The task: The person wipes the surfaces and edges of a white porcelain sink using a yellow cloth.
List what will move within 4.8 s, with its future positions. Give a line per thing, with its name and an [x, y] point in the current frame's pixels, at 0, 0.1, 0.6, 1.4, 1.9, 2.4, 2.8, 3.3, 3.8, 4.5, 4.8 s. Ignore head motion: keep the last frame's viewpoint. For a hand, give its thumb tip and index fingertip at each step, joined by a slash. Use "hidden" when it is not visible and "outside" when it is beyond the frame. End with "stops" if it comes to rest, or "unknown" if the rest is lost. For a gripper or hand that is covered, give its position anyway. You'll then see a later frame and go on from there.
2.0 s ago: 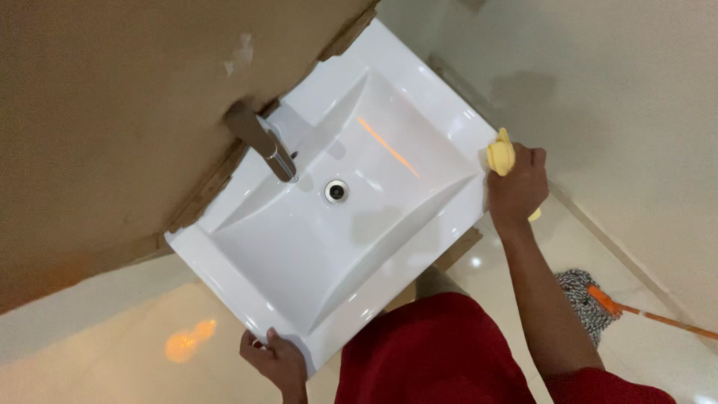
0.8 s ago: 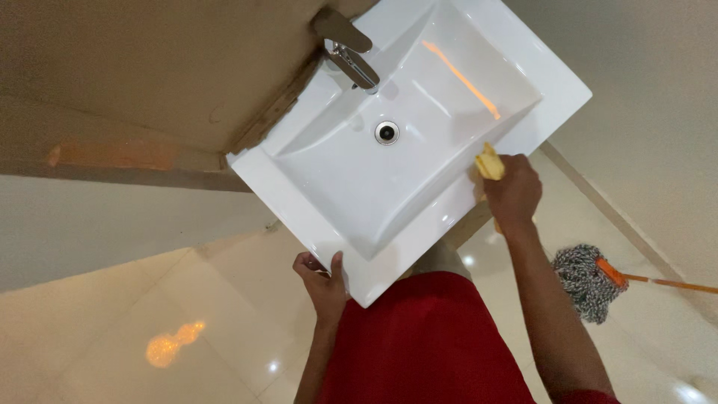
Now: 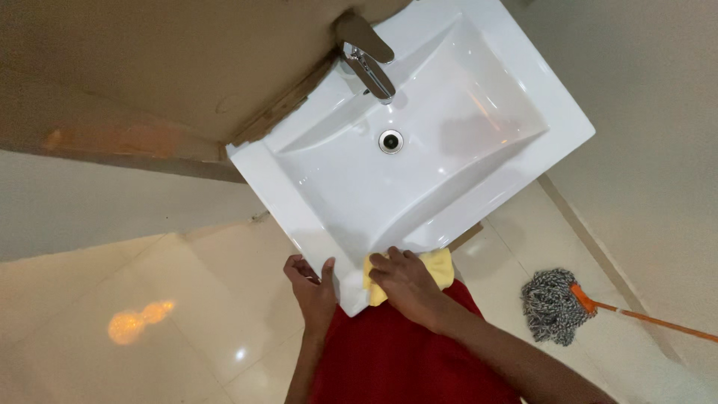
yellow cloth: [417, 272] [433, 258] [600, 151] [477, 191] [399, 233] [419, 223] [385, 241] [511, 150] [486, 161] [435, 196] [540, 130]
left hand: [332, 260]/[304, 255] [331, 259]/[301, 254] [321, 260]/[295, 258] [331, 250]/[307, 242] [335, 250]/[310, 245] stops
right hand: [393, 284]/[379, 278] [410, 274]/[395, 265] [543, 152]/[542, 136] [483, 197]/[478, 191] [411, 230]/[398, 234] [414, 220]/[408, 214] [396, 239]/[378, 242] [493, 173]/[480, 165] [457, 187]/[453, 177] [424, 206]/[410, 207] [501, 154]/[499, 151]

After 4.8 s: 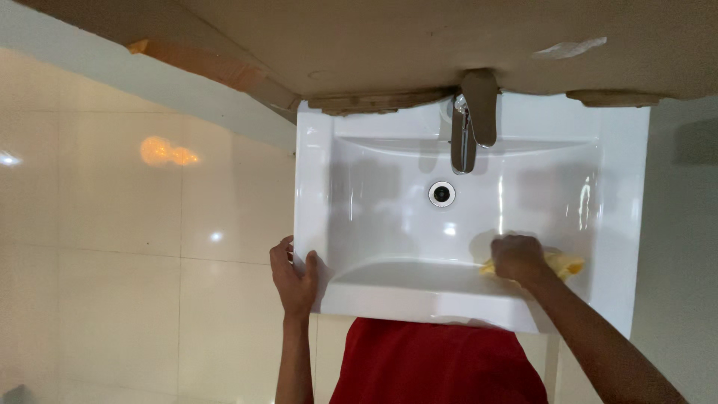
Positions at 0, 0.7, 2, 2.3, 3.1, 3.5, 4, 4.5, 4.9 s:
yellow cloth: [544, 267] [368, 269] [583, 289] [470, 284] [607, 320] [560, 284] [350, 267] [514, 273] [523, 266]
right hand: [499, 263]/[500, 258] [363, 275]/[347, 263] [540, 288]/[541, 289] [463, 286]/[451, 280] [557, 310]/[543, 315] [530, 277]/[527, 264] [357, 273]/[353, 263] [474, 271]/[481, 263] [487, 258]/[487, 252]

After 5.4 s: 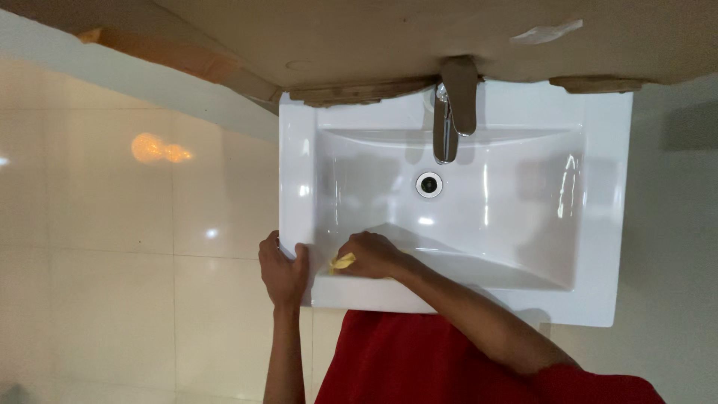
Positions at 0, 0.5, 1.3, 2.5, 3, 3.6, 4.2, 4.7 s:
yellow cloth: [346, 261] [495, 259] [373, 263] [340, 237] [338, 202] [349, 178] [361, 253] [366, 160]
right hand: [336, 275]/[338, 260] [449, 247]/[452, 244] [340, 256]/[352, 246] [343, 242]/[332, 233] [346, 213]/[336, 191] [351, 185]/[347, 168] [371, 259]/[360, 251] [373, 171]/[363, 148]

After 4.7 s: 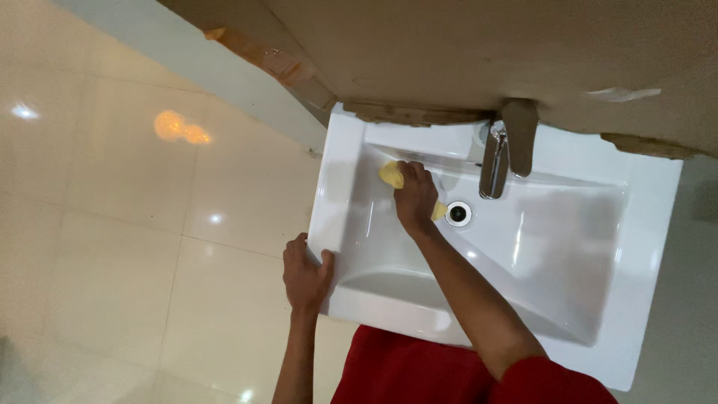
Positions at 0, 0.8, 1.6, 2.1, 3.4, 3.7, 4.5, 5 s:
yellow cloth: [397, 178] [414, 180] [441, 191] [429, 277] [444, 250] [523, 268] [539, 271] [507, 219]
right hand: [402, 190]/[397, 165] [416, 182]/[412, 161] [427, 195]/[421, 175] [413, 281]/[408, 270] [434, 250]/[422, 236] [508, 261]/[505, 251] [517, 259]/[516, 255] [472, 200]/[488, 182]

